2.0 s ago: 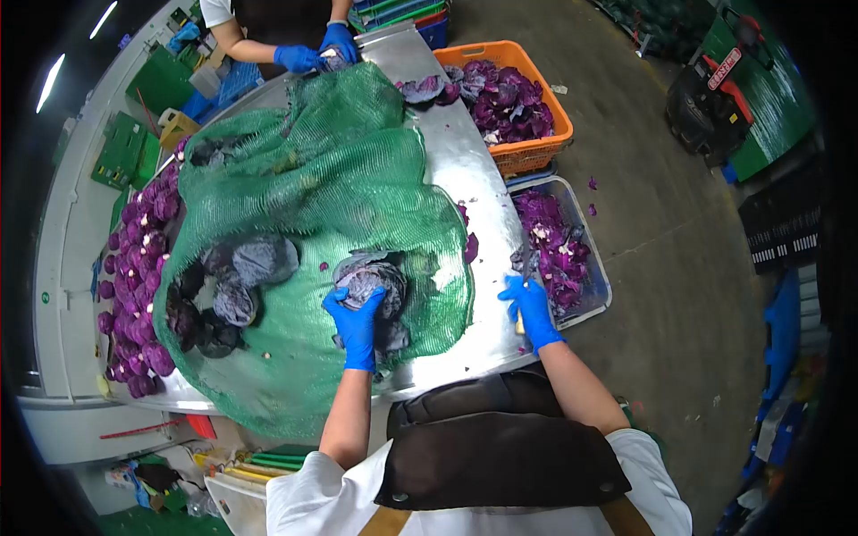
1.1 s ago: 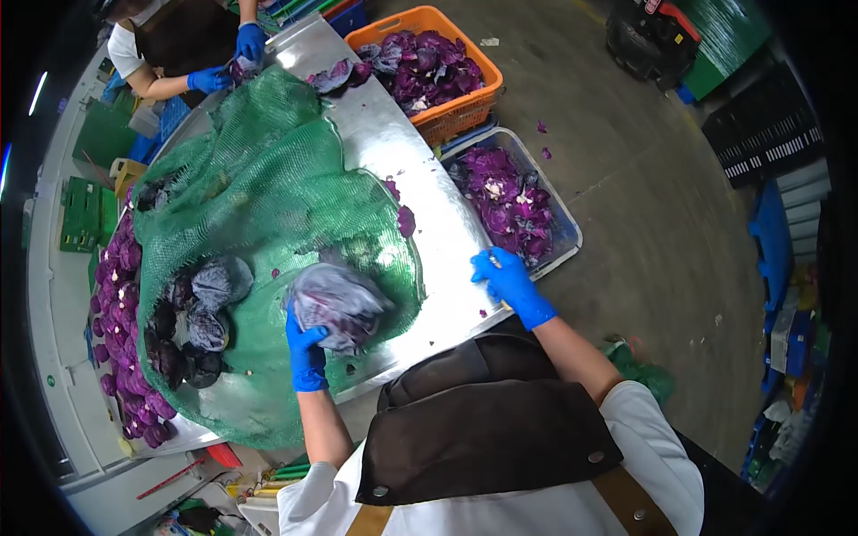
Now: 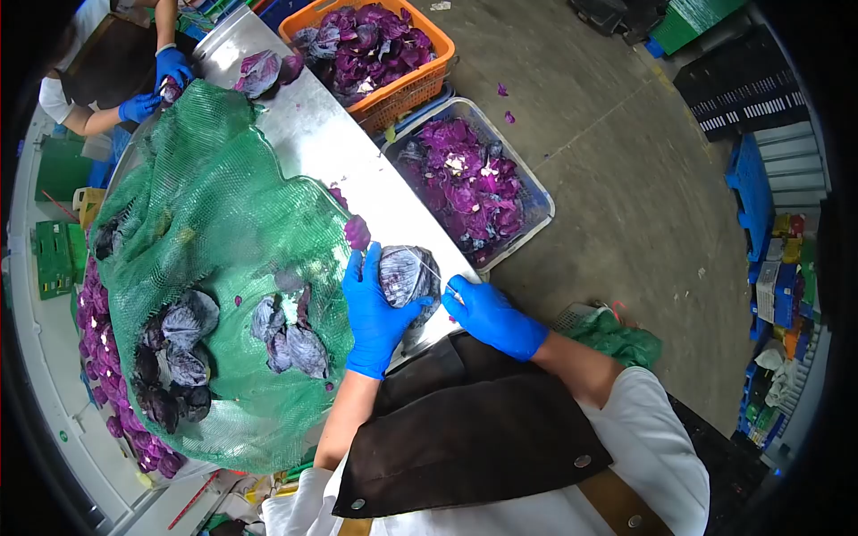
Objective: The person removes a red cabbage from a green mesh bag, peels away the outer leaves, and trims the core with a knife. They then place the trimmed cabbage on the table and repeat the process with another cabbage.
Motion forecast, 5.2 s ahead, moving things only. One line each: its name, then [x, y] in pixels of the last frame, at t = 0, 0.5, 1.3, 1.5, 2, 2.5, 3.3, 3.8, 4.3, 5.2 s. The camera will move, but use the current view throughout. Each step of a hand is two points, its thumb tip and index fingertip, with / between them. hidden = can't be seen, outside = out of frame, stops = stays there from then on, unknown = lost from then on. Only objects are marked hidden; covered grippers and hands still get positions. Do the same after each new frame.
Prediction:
red cabbage: [406, 277] [404, 272] [410, 268] [406, 266] [409, 292] [408, 271] [410, 262] [391, 288] [413, 262] [423, 274]
curved knife: [437, 276] [433, 266] [448, 257] [447, 247] [444, 216] [441, 257] [404, 246] [479, 185] [428, 229] [447, 232]
left hand: [420, 302]/[374, 246] [426, 297]/[377, 243] [391, 302]/[362, 256] [369, 274]/[315, 240] [433, 325]/[373, 273] [427, 301]/[366, 237] [439, 276]/[385, 237] [411, 309]/[350, 273] [434, 287]/[390, 227] [445, 302]/[387, 250]
right hand: [446, 300]/[452, 297] [443, 279]/[448, 277] [427, 270]/[431, 231] [426, 267]/[433, 238] [443, 233]/[444, 216] [422, 276]/[424, 229] [423, 268]/[433, 240] [462, 210]/[477, 192] [423, 266]/[434, 212] [435, 244]/[450, 242]

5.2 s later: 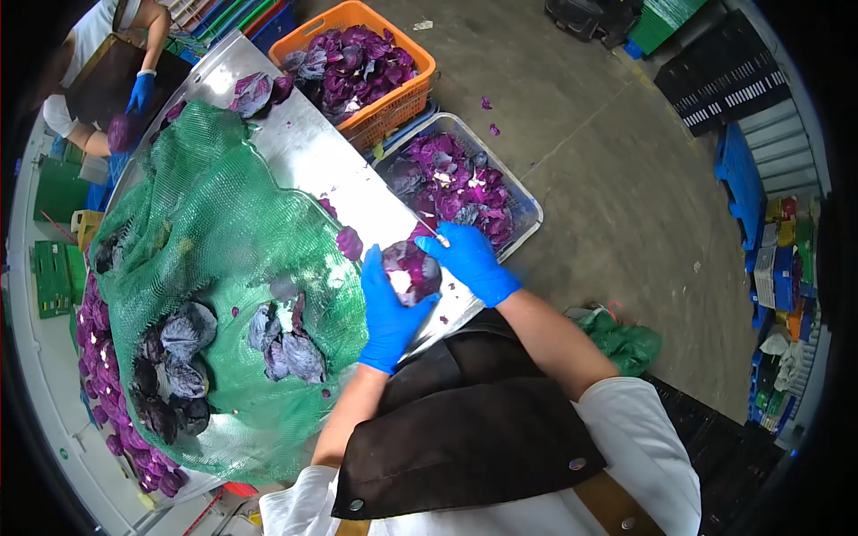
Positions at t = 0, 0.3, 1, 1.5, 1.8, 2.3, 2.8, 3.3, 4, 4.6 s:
red cabbage: [410, 272] [380, 274] [398, 273] [391, 300] [377, 275] [395, 255] [411, 242] [390, 275] [391, 261] [398, 258]
curved knife: [432, 230] [433, 215] [388, 241] [448, 214] [414, 267] [405, 216] [403, 231] [444, 195] [399, 249] [383, 238]
left hand: [434, 299]/[375, 249] [411, 298]/[344, 257] [414, 305]/[374, 243] [405, 337]/[360, 273] [382, 285]/[348, 260] [416, 291]/[371, 226] [440, 263]/[383, 219] [422, 302]/[356, 250] [424, 287]/[363, 237] [431, 280]/[380, 233]
right hand: [420, 241]/[435, 241] [428, 234]/[443, 209] [399, 268]/[413, 251] [450, 236]/[455, 228] [396, 289]/[402, 245] [411, 249]/[414, 202] [426, 249]/[433, 221] [440, 219]/[453, 208] [401, 264]/[416, 226] [405, 272]/[419, 249]

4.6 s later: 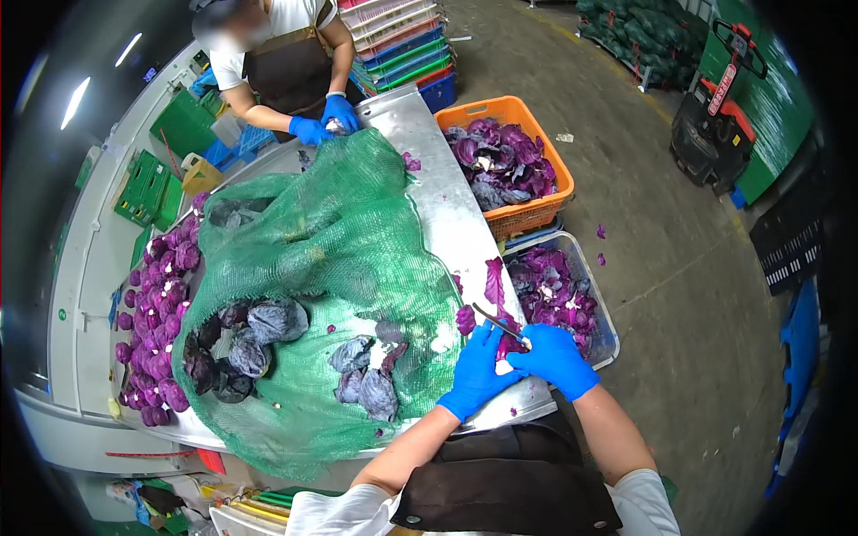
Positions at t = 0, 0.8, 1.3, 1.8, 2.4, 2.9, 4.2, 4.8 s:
red cabbage: [508, 348] [505, 347] [506, 344] [509, 352] [487, 376] [473, 356] [490, 351] [493, 360]
curved knife: [504, 328] [505, 339] [525, 368] [549, 350] [520, 334] [557, 330] [509, 339] [517, 319]
left hand: [526, 375]/[503, 323] [521, 378]/[496, 320] [517, 367]/[490, 319] [518, 376]/[495, 321] [497, 405]/[464, 348] [472, 377]/[447, 323] [511, 372]/[470, 326] [507, 390]/[471, 338]
right hand: [511, 361]/[527, 347] [514, 367]/[517, 340] [533, 379]/[544, 382] [551, 366]/[546, 374] [509, 359]/[510, 363] [556, 342]/[570, 305] [515, 358]/[530, 325] [512, 326]/[515, 337]

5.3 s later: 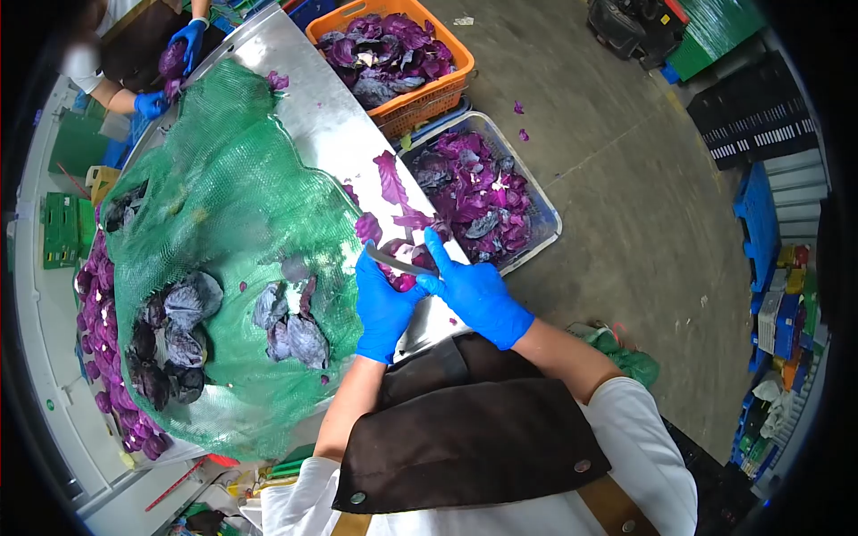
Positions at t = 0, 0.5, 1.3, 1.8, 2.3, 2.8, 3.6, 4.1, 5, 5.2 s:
red cabbage: [402, 265] [414, 271] [404, 270] [408, 268] [389, 275] [356, 295] [345, 339] [192, 419] [149, 419] [149, 419]
curved knife: [402, 265] [437, 213] [401, 239] [427, 251] [417, 254] [471, 155] [437, 169] [429, 218] [427, 214] [419, 213]
left hand: [434, 283]/[378, 241] [441, 297]/[380, 246] [427, 297]/[373, 241] [426, 298]/[381, 238] [408, 297]/[354, 249] [350, 300]/[361, 262] [320, 335]/[338, 298] [179, 446]/[166, 409] [96, 438]/[93, 415] [87, 410]/[82, 385]
right hand: [422, 283]/[431, 230] [423, 239]/[429, 238] [417, 252]/[423, 249] [410, 278]/[407, 240] [432, 284]/[430, 267] [452, 204]/[462, 191] [423, 195]/[428, 173] [413, 216]/[413, 217] [418, 225]/[416, 229] [411, 228]/[409, 233]

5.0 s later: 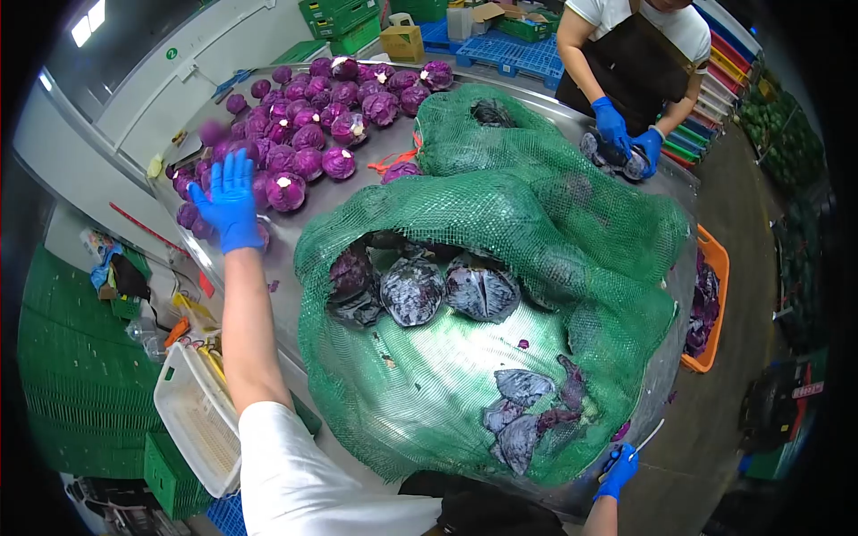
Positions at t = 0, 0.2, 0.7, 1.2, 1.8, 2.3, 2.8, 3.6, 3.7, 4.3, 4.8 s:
red cabbage: hidden hidden hidden hidden hidden [554, 400] [561, 433] [601, 484] [623, 481] [632, 468] [636, 463]
curved knife: [638, 448] [640, 446] [638, 450] [642, 447] [638, 448] [638, 447] [591, 432] [640, 474] [648, 479] [632, 483] [618, 468]
green mesh bag: [469, 322] [469, 322] [469, 322] [469, 322] [502, 327] [489, 303] stops
left hand: [189, 181]/[218, 159] [242, 169]/[280, 146] [458, 329]/[445, 316] [556, 340]/[571, 311] [573, 378]/[583, 342] [552, 397]/[564, 360] [546, 453]/[555, 416] [595, 506]/[594, 467] [618, 508]/[630, 460] [616, 488]/[646, 437] [620, 485]/[646, 434]
right hand: [627, 446]/[623, 446] [627, 446]/[623, 446] [627, 446]/[624, 445] [630, 447]/[623, 446] [627, 450]/[622, 449] [627, 448]/[622, 447] [576, 452]/[588, 434] [615, 497]/[631, 466] [625, 496]/[634, 473] [623, 497]/[625, 492] [612, 484]/[614, 479]

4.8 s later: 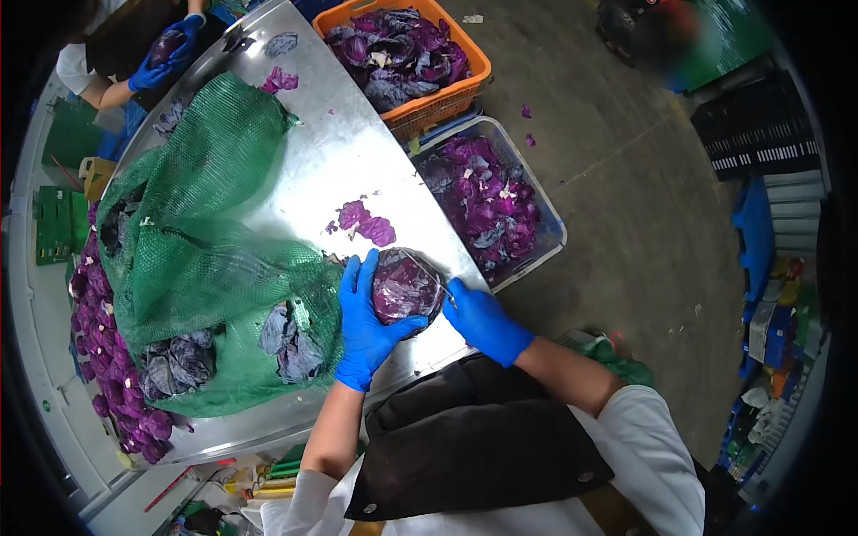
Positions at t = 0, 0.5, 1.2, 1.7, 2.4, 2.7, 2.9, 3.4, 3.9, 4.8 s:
red cabbage: [406, 287] [417, 297] [459, 281] [423, 329] [434, 320] [434, 318] [430, 306] [431, 309] [419, 296] [432, 283]
curved knife: [437, 283] [454, 283] [490, 280] [503, 224] [453, 262] [457, 299] [457, 289] [457, 264] [453, 281] [460, 255]
left hand: [424, 319]/[371, 255] [449, 327]/[389, 270] [480, 312]/[420, 251] [438, 374]/[383, 308] [459, 356]/[400, 297] [453, 357]/[394, 279] [461, 338]/[385, 285] [448, 341]/[393, 281] [448, 321]/[373, 277] [434, 322]/[390, 242]
right hand: [448, 304]/[453, 293] [441, 301]/[443, 283] [489, 292]/[482, 248] [500, 248]/[504, 233] [446, 276]/[450, 265] [436, 314]/[437, 273] [442, 309]/[446, 266] [442, 268]/[449, 260] [437, 298]/[437, 252] [446, 271]/[449, 235]

